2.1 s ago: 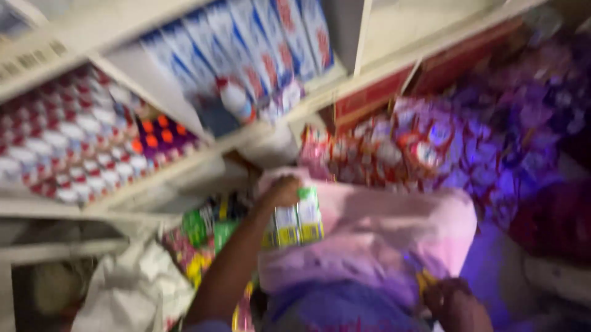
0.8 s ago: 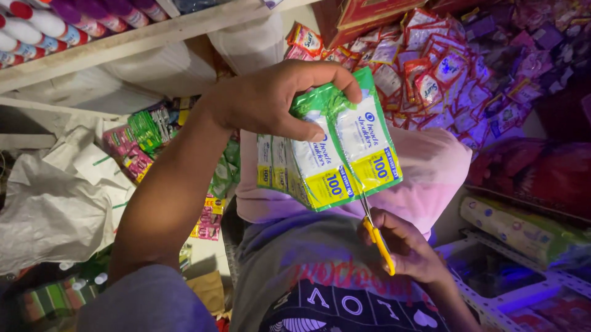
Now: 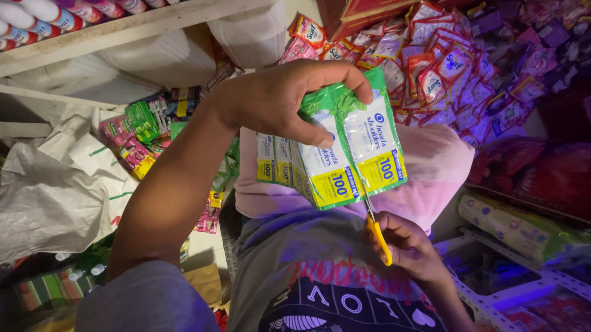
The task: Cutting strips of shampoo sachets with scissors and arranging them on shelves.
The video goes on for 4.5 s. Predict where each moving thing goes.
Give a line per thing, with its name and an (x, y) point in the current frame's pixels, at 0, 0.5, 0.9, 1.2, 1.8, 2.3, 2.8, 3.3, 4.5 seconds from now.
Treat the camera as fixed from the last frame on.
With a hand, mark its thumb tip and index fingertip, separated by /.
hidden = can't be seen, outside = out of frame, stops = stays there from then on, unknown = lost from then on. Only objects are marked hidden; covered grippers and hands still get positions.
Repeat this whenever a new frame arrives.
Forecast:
strip of green-and-white shampoo sachets: (319, 157) (320, 159) (317, 160) (318, 163) (318, 168) (319, 172) (322, 175) (325, 183) (328, 191)
left hand: (325, 146)/(367, 105) (328, 151)/(369, 108) (328, 150)/(366, 107) (330, 153)/(369, 112) (331, 161)/(372, 119) (333, 166)/(377, 126) (336, 170)/(380, 130) (338, 176)/(386, 138) (341, 185)/(391, 146)
right hand: (383, 254)/(373, 239) (384, 259)/(365, 234) (375, 254)/(366, 238) (376, 254)/(366, 241) (375, 251)/(365, 240) (372, 249)/(361, 236) (372, 247)/(362, 238) (375, 248)/(358, 236) (375, 244)/(355, 225)

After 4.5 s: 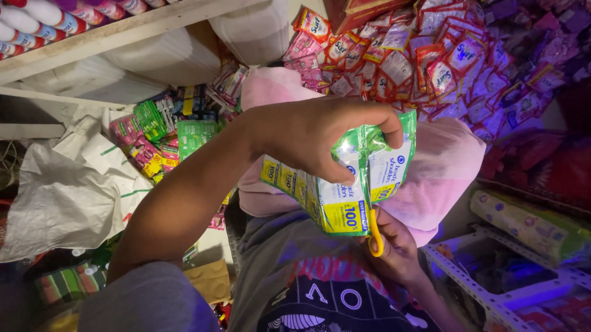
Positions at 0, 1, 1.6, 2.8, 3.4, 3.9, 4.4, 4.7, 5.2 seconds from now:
yellow-handled scissors: (372, 218) (374, 211) (376, 207) (375, 207) (383, 238) (403, 217) (386, 210) (408, 155) hidden
strip of green-and-white shampoo sachets: (331, 190) (341, 194) (345, 202) (345, 206) (319, 203) (280, 179) (333, 144) stops
green-and-white shampoo sachet: hidden hidden hidden hidden (352, 164) (342, 140) (339, 109) (385, 71) hidden
left hand: (345, 184)/(396, 143) (349, 193)/(399, 157) (353, 206)/(404, 170) (362, 206)/(407, 172) (303, 189)/(351, 149) (305, 153)/(333, 121) (328, 124)/(328, 112) (352, 62)/(353, 46) unknown
right hand: (379, 243)/(359, 224) (376, 236)/(360, 221) (383, 232)/(360, 211) (378, 236)/(365, 210) (383, 258)/(372, 236) (382, 240)/(385, 214) (384, 197)/(371, 195) (397, 148)/(393, 139) outside

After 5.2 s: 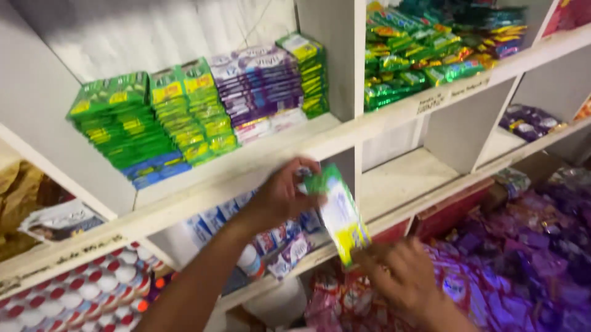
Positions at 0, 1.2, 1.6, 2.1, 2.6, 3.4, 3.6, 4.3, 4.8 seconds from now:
yellow-handled scissors: hidden (294, 66) (290, 51) hidden hidden outside outside outside outside
green-and-white shampoo sachet: (339, 214) (294, 40) (297, 54) (310, 43) hidden hidden hidden hidden hidden
left hand: (323, 200)/(318, 179) (299, 46)/(295, 41) (293, 42)/(294, 38) (296, 60)/(307, 44) outside outside outside outside outside
right hand: (368, 279)/(357, 251) (313, 58)/(318, 60) (317, 43)/(314, 41) (418, 249)/(416, 240) outside outside outside outside outside

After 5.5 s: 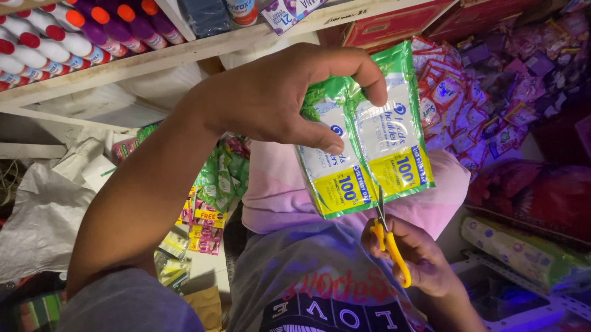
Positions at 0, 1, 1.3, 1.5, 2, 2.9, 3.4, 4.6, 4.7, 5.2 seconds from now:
yellow-handled scissors: (386, 236) (380, 233) (382, 232) (379, 232) (380, 236) (381, 241) (383, 243) (387, 253) stops
strip of green-and-white shampoo sachets: (360, 143) (355, 145) (360, 150) (359, 151) (354, 163) (347, 177) (346, 189) (347, 197) stops
left hand: (333, 153)/(377, 103) (337, 162)/(384, 108) (340, 165)/(388, 113) (340, 166)/(387, 113) (342, 176)/(393, 125) (343, 185)/(394, 134) (343, 192)/(395, 142) (348, 196)/(400, 147) stops
right hand: (403, 279)/(374, 246) (384, 267)/(375, 254) (385, 268)/(372, 254) (382, 267)/(373, 255) (385, 266)/(369, 252) (385, 265)/(366, 252) (387, 268)/(362, 249) (388, 257)/(360, 228) (389, 257)/(360, 228) (392, 249)/(364, 225)

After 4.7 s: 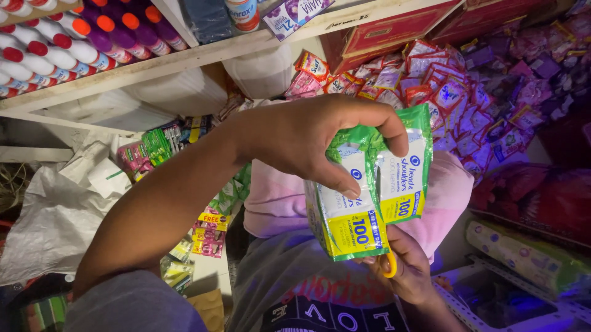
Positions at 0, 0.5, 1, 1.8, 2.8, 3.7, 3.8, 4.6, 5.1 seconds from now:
yellow-handled scissors: (391, 260) (389, 257) (390, 254) (388, 238) (385, 223) (385, 219) (385, 219) (380, 220) (377, 217)
strip of green-and-white shampoo sachets: (349, 203) (350, 203) (349, 207) (348, 213) (351, 225) (351, 231) (351, 231) (348, 230) (344, 233)
left hand: (351, 203)/(402, 153) (353, 200)/(402, 152) (351, 201)/(411, 151) (352, 208)/(417, 164) (357, 219)/(420, 178) (359, 231)/(424, 170) (359, 232)/(423, 171) (368, 218)/(418, 186) (363, 223)/(415, 187)
right hand: (391, 262)/(363, 233) (394, 254)/(366, 230) (397, 246)/(371, 223) (399, 249)/(372, 222) (401, 243)/(371, 209) (400, 241)/(372, 207) (399, 241)/(372, 206) (392, 246)/(369, 210) (385, 241)/(366, 216)

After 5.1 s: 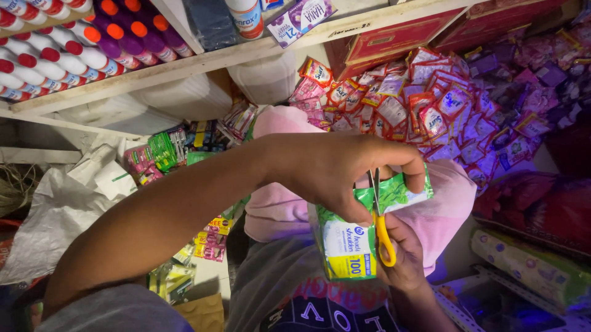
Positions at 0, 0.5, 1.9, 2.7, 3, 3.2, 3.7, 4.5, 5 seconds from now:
yellow-handled scissors: (380, 221) (396, 238) (424, 123) outside hidden outside outside hidden hidden
strip of green-and-white shampoo sachets: (345, 236) (258, 214) (291, 142) hidden hidden hidden hidden hidden hidden
green-and-white shampoo sachet: hidden (300, 164) (378, 83) hidden hidden hidden hidden hidden hidden
left hand: (365, 226)/(416, 191) (280, 191)/(314, 155) (374, 25)/(390, 17) unknown
right hand: (387, 245)/(369, 221) (406, 265)/(386, 243) (393, 130)/(399, 112) unknown

